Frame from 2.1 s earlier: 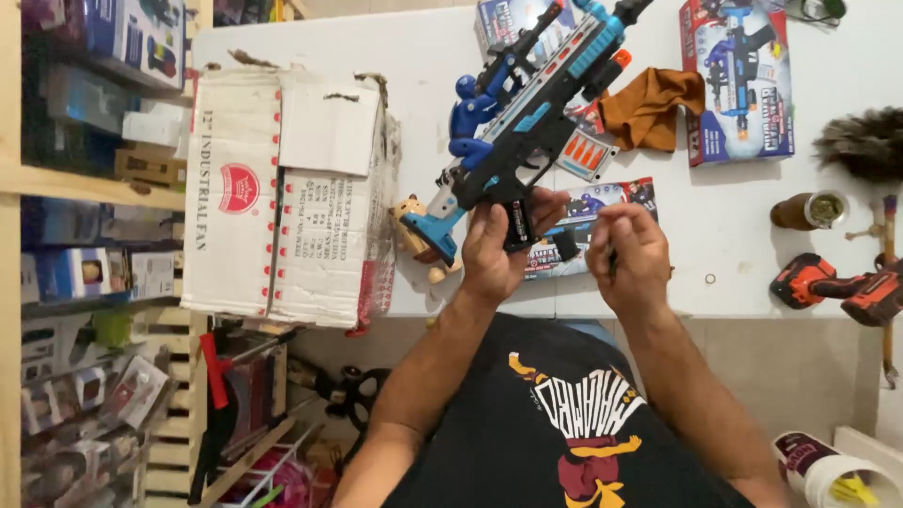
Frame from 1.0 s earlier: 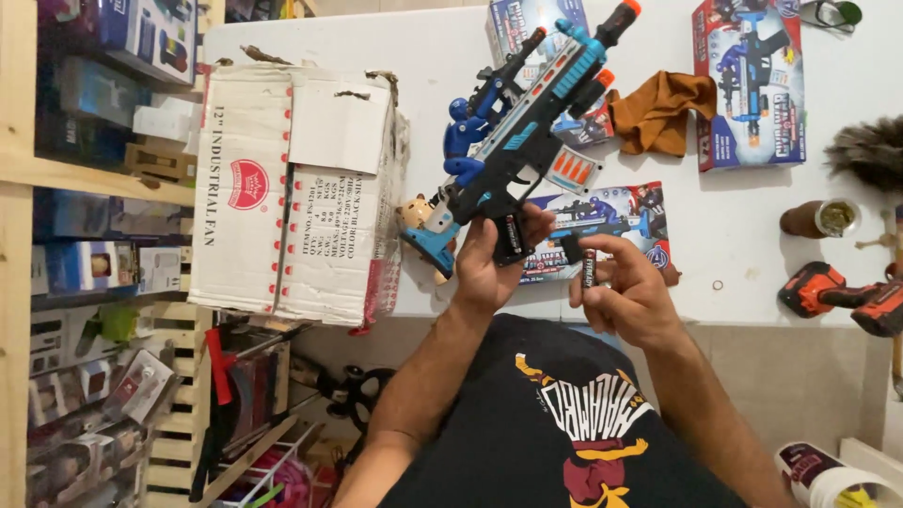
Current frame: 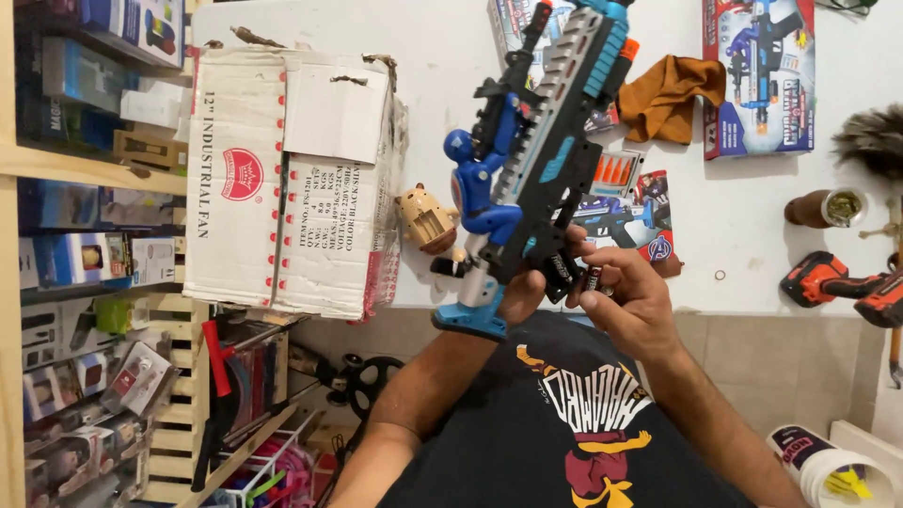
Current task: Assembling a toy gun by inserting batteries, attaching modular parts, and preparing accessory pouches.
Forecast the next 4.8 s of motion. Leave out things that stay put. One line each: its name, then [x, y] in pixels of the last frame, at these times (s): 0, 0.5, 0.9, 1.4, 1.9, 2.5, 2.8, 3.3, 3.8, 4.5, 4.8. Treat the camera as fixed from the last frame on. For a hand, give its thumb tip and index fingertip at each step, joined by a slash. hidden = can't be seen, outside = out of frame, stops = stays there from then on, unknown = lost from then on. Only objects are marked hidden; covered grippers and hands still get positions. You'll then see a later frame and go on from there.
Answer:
black and blue toy gun: [547, 158] [525, 186] [533, 183] [545, 174] [560, 177] [556, 174] [556, 175] [562, 180] [574, 188] [568, 179] [573, 176]
black AA batteries: [591, 279] [601, 282] [613, 281] [641, 289] [651, 312] [647, 297] [623, 300] [567, 280] [576, 275] [590, 269] [571, 267]
left hand: [535, 277]/[571, 228] [506, 247]/[549, 227] [509, 262]/[546, 221] [532, 298]/[556, 231] [546, 312]/[576, 244] [519, 297]/[563, 235] [525, 295]/[566, 233] [545, 285]/[576, 224] [559, 288]/[556, 227] [553, 271]/[578, 225] [551, 269]/[577, 220]
right hand: [584, 294]/[585, 252] [590, 297]/[594, 249] [599, 297]/[605, 246] [621, 303]/[643, 275] [640, 326]/[642, 298] [670, 325]/[645, 284] [642, 323]/[617, 290] [569, 292]/[559, 292] [564, 269]/[596, 245] [590, 296]/[606, 288] [569, 290]/[567, 299]

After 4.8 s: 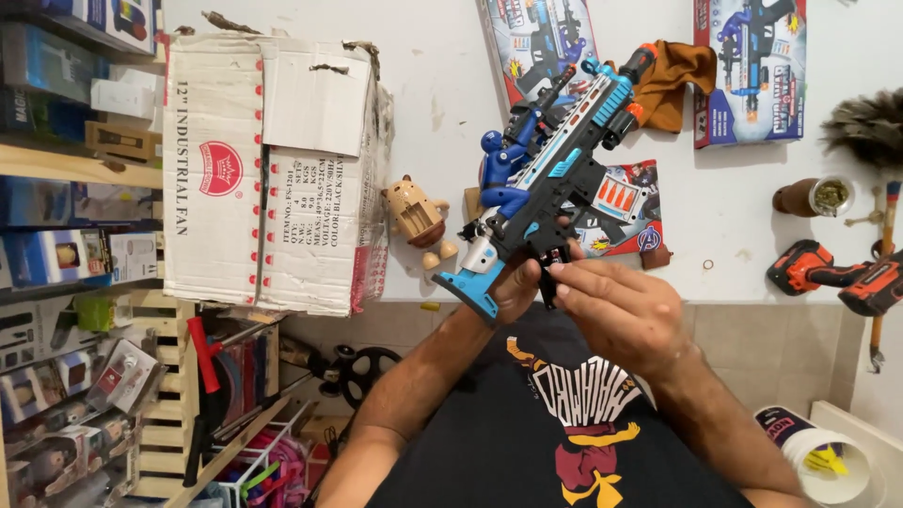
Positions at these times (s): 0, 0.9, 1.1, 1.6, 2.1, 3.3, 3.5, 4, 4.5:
black and blue toy gun: [559, 171] [554, 172] [568, 176] [606, 182] [579, 196] [519, 223] [518, 233] [636, 237] [773, 190]
left hand: [538, 266]/[564, 215] [575, 284]/[572, 230] [574, 270]/[571, 225] [528, 224]/[519, 190] [544, 230]/[543, 206] [538, 251]/[531, 235] [544, 248]/[533, 239] [669, 259]/[650, 255] [761, 221]/[754, 198]
right hand: [555, 290]/[553, 300] [564, 275]/[602, 233] [577, 279]/[589, 206] [604, 260]/[588, 223] [596, 270]/[575, 235] [549, 277]/[541, 276] [517, 322]/[529, 300] [617, 341]/[638, 285] [721, 243]/[724, 277]

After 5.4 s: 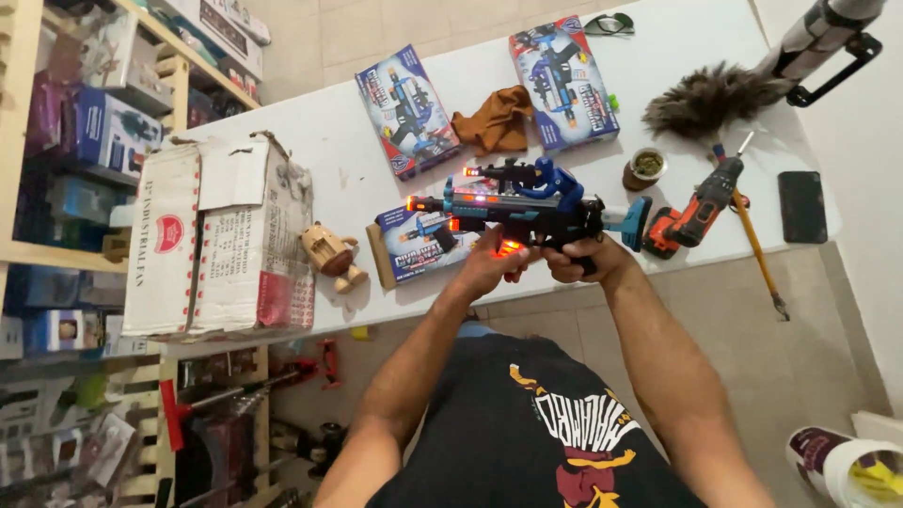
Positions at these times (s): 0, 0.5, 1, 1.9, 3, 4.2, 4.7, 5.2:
black and blue toy gun: [525, 214] [461, 211] [424, 192] [408, 178] [411, 182] [402, 183] [417, 188] [424, 191]
left hand: [529, 251]/[520, 245] [478, 253]/[469, 245] [424, 238]/[427, 214] [402, 211]/[403, 199] [407, 216]/[407, 204] [393, 219]/[399, 204] [400, 225]/[411, 207] [417, 239]/[427, 214]
right hand: [566, 243]/[565, 252] [504, 229]/[509, 241] [463, 211]/[441, 211] [431, 198]/[449, 212] [423, 199]/[459, 206] [438, 203]/[428, 210] [447, 212]/[451, 226] [457, 213]/[442, 216]

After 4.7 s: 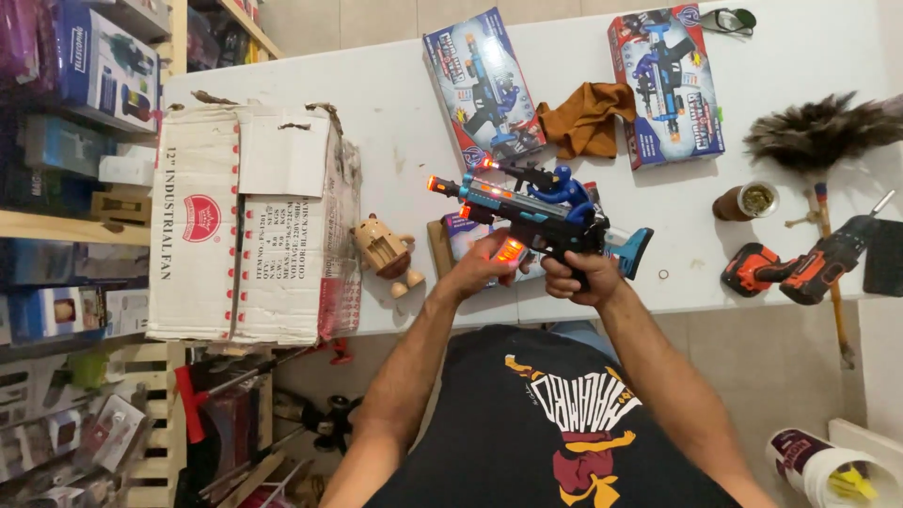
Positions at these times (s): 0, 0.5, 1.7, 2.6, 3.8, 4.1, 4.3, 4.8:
black and blue toy gun: [536, 220] [538, 220] [539, 218] [506, 190] [513, 234] stops
left hand: [519, 266]/[527, 242] [529, 278]/[534, 245] [527, 273]/[530, 241] [529, 216]/[522, 221] [474, 245]/[506, 256] stops
right hand: [567, 251]/[567, 265] [577, 253]/[557, 253] [574, 257]/[564, 260] [528, 258]/[533, 227] [675, 201]/[609, 191] [674, 201]/[609, 190] [660, 198]/[610, 202] [650, 223]/[610, 228]

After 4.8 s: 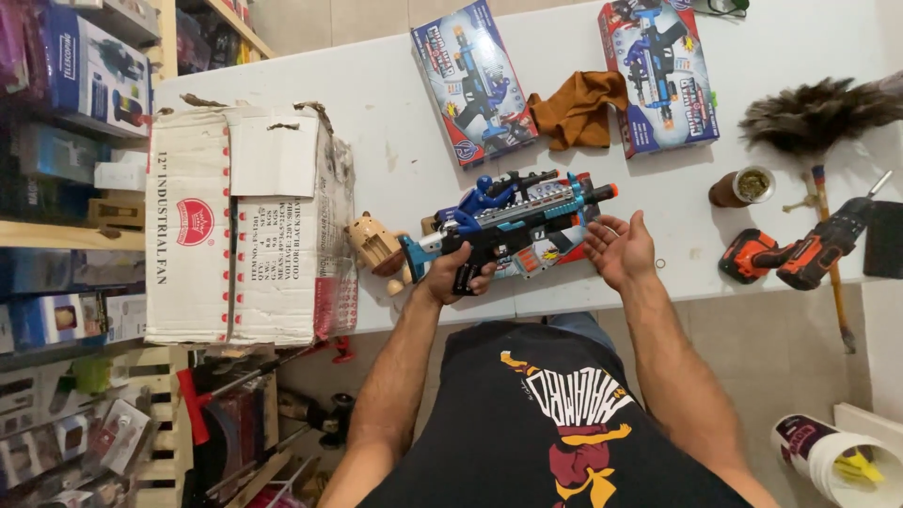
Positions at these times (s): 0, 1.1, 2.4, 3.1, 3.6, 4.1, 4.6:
black and blue toy gun: [508, 229] [509, 231] [500, 223] [470, 180] [467, 177] [451, 172] [475, 177]
left hand: [467, 241]/[497, 253] [469, 243]/[502, 250] [466, 240]/[498, 250] [488, 224]/[466, 209] [455, 217]/[467, 202] [479, 223]/[454, 198] [500, 233]/[482, 224]

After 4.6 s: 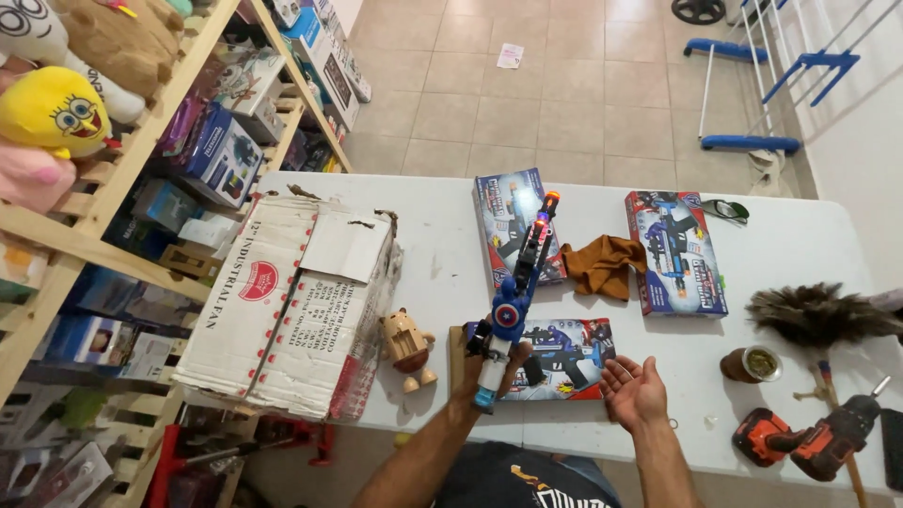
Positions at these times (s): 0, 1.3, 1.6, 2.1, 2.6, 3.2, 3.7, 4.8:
black and blue toy gun: [515, 294] [527, 292] [523, 303] [522, 310] [500, 328] [520, 385] [517, 382] [513, 340]
black AA batteries: hidden [532, 359] [553, 363] [594, 343] [591, 324] hidden hidden [593, 335]
left hand: [528, 345]/[513, 334] [515, 325]/[548, 336] [529, 338]/[555, 327] [551, 369]/[541, 368] [563, 365]/[551, 351] [565, 397]/[536, 371] [586, 393]/[556, 362] [551, 373]/[532, 343]
right hand: [654, 358]/[620, 359] [541, 385]/[545, 367] [566, 371]/[564, 350] [603, 350]/[619, 323] [605, 352]/[613, 338] [611, 343]/[623, 320] [606, 339]/[612, 317] [609, 322]/[605, 321]

